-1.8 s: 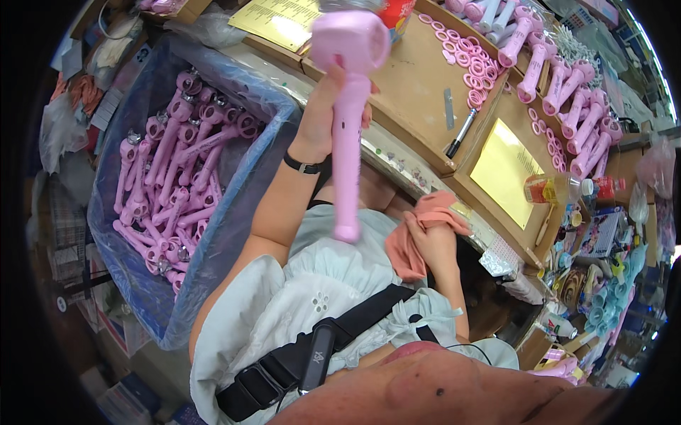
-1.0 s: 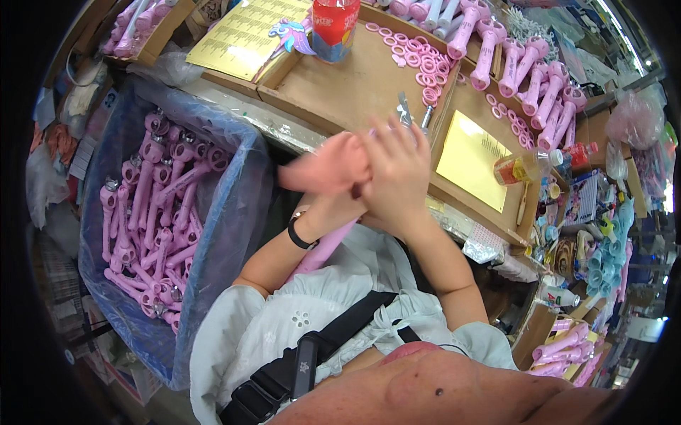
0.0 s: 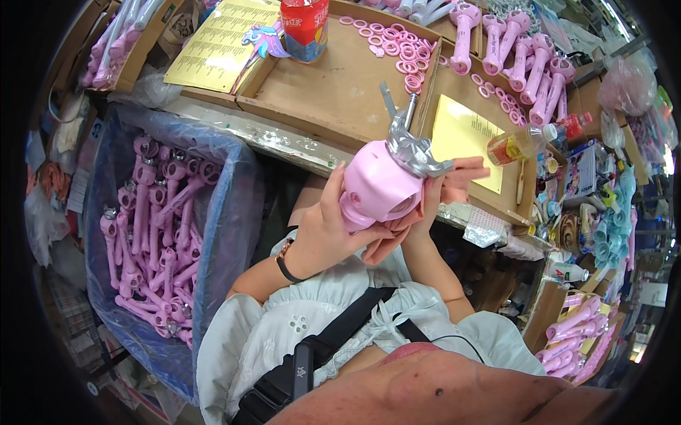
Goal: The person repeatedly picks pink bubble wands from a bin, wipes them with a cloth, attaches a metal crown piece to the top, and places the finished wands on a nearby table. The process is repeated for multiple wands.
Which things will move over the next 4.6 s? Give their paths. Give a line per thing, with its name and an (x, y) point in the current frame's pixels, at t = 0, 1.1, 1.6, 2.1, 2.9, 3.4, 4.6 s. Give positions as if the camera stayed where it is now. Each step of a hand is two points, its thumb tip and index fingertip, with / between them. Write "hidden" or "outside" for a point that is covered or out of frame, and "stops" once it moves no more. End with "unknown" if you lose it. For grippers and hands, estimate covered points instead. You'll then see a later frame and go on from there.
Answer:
pink bubble wand with silver crown: (362, 212) (350, 198) (344, 199) (336, 203) (315, 199) (307, 198) (313, 158)
salmon-orange cloth: (431, 202) (414, 179) (394, 211) (429, 141) (417, 99) (372, 106) (385, 118)
left hand: (384, 235)/(339, 166) (337, 168)/(363, 179) (343, 182)/(342, 161) (324, 178)/(361, 190) (298, 165)/(342, 166) (286, 164)/(341, 168) (303, 124)/(347, 134)
right hand: (430, 165)/(399, 149) (420, 145)/(410, 131) (350, 197)/(404, 148) (424, 98)/(429, 82) (409, 71)/(419, 61) (394, 130)/(398, 116) (464, 238)/(471, 234)

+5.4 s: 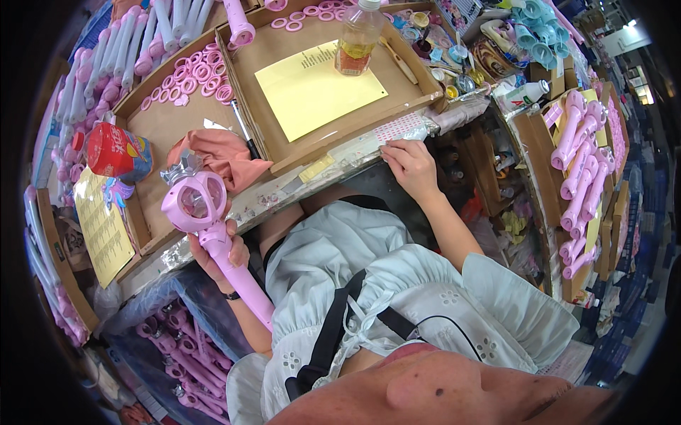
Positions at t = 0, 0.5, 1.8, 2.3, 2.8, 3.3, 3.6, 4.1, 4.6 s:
pink bubble wand with silver crown: (219, 246) (221, 249) (215, 244) (217, 243) (250, 247) (255, 249) stops
left hand: (187, 236)/(227, 201) (187, 237)/(227, 201) (183, 225)/(231, 203) (184, 222)/(232, 202) (216, 220)/(254, 212) (220, 217)/(258, 209) (221, 218)/(258, 208) (221, 218)/(256, 209) (224, 218)/(259, 205)
right hand: (388, 156)/(388, 149) (441, 108)/(444, 100) (438, 99)/(438, 94) (448, 102)/(440, 98) (287, 193)/(289, 197) (259, 190)/(255, 193) (257, 190)/(253, 193) (260, 199)/(253, 195) (270, 209)/(255, 209)

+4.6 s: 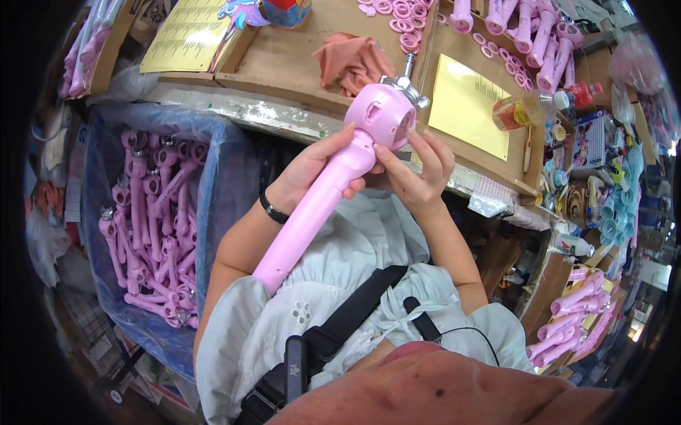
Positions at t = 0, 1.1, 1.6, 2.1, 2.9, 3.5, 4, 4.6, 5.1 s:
pink bubble wand with silver crown: (343, 170) (347, 66) (347, 95) (525, 159) (585, 327) hidden hidden hidden hidden
pink bubble wand with silver crown: hidden hidden hidden hidden hidden hidden (166, 321) (222, 298) (208, 307)
left hand: (339, 124)/(376, 144) (302, 23)/(373, 14) (307, 52)/(342, 41) (488, 171)/(515, 104) (269, 258)/(289, 275) (258, 365)/(288, 368) (230, 280)/(234, 258) (233, 301)/(205, 289) (217, 315)/(205, 305)
right hand: (385, 156)/(384, 145) (330, 199)/(334, 167) (354, 207)/(362, 180) (457, 232)/(477, 221) (586, 311)/(592, 319) (438, 325)/(424, 335) (446, 302)/(431, 312) (395, 179)/(388, 169) (351, 182)/(343, 174)

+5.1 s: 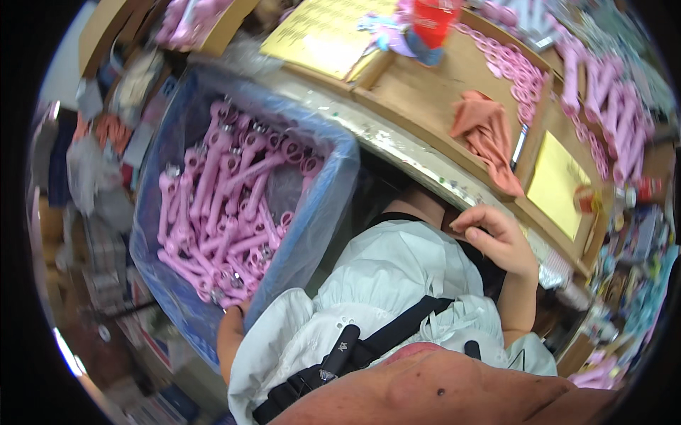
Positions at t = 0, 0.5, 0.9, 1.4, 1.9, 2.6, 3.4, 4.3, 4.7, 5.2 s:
pink bubble wand with silver crown: (243, 292) (214, 260) (349, 165) (502, 174) (555, 198) (530, 139) (401, 187) (468, 240) (473, 252) (469, 240)
salmon-orange cloth: (485, 133) (484, 129) (495, 147) (494, 129) (484, 142) (445, 185) (451, 255) (504, 172) (508, 183) (506, 194)
left hand: (248, 303)/(240, 289) (208, 303)/(208, 291) (355, 213)/(353, 183) (472, 199)/(464, 161) (467, 221)/(485, 224) (415, 159)/(406, 130) (314, 118)/(367, 102) (461, 236)/(459, 204) (458, 248)/(469, 227) (462, 250)/(460, 215)
right hand: (467, 233)/(460, 224) (506, 171)/(507, 164) (538, 108)/(535, 103) (503, 137)/(498, 123) (566, 140)/(543, 116) (438, 218)/(442, 196) (457, 225)/(426, 240) (527, 172)/(509, 138) (520, 188)/(494, 150) (515, 189)/(486, 167)

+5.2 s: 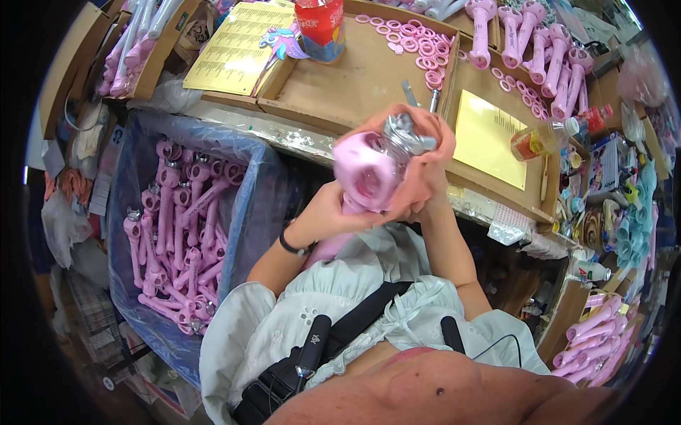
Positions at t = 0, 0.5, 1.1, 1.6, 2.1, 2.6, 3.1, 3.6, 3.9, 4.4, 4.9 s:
pink bubble wand with silver crown: (359, 204) (358, 192) (354, 198) (353, 192) (351, 201) (330, 192) (357, 200) stops
salmon-orange cloth: (424, 159) (417, 155) (417, 162) (392, 158) (423, 151) (429, 111) (387, 97) stops
thin metal blade: hidden hidden hidden hidden hidden (446, 187) (428, 199) (401, 136) (382, 132) (382, 129) (383, 135)
left hand: (378, 221)/(376, 190) (372, 185)/(367, 158) (352, 169)/(376, 174) (369, 191)/(353, 160) (348, 198)/(351, 161) (316, 182)/(343, 170) (358, 175)/(371, 175) stops
right hand: (420, 148)/(391, 137) (416, 144)/(398, 130) (377, 181)/(374, 170) (410, 133)/(406, 116) (409, 141)/(394, 123) (441, 80)/(449, 74) (443, 211)/(447, 195) (431, 154)/(425, 141) (414, 154)/(408, 141) stops

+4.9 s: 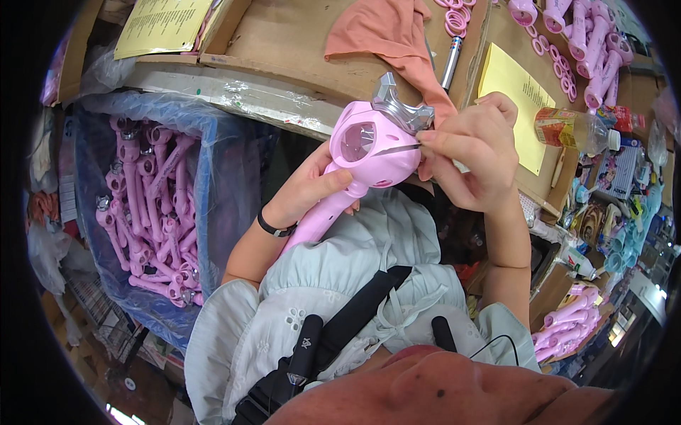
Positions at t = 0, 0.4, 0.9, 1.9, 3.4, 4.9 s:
pink bubble wand with silver crown: (346, 191) (346, 191) (344, 198) (339, 213) (312, 205) (285, 133)
thin metal blade: (398, 150) (400, 137) (393, 152) (469, 181) hidden hidden
right hand: (431, 151)/(429, 139) (434, 147)/(430, 135) (430, 141)/(427, 133) (464, 186)/(478, 171) (503, 190)/(468, 182) (355, 225)/(400, 133)

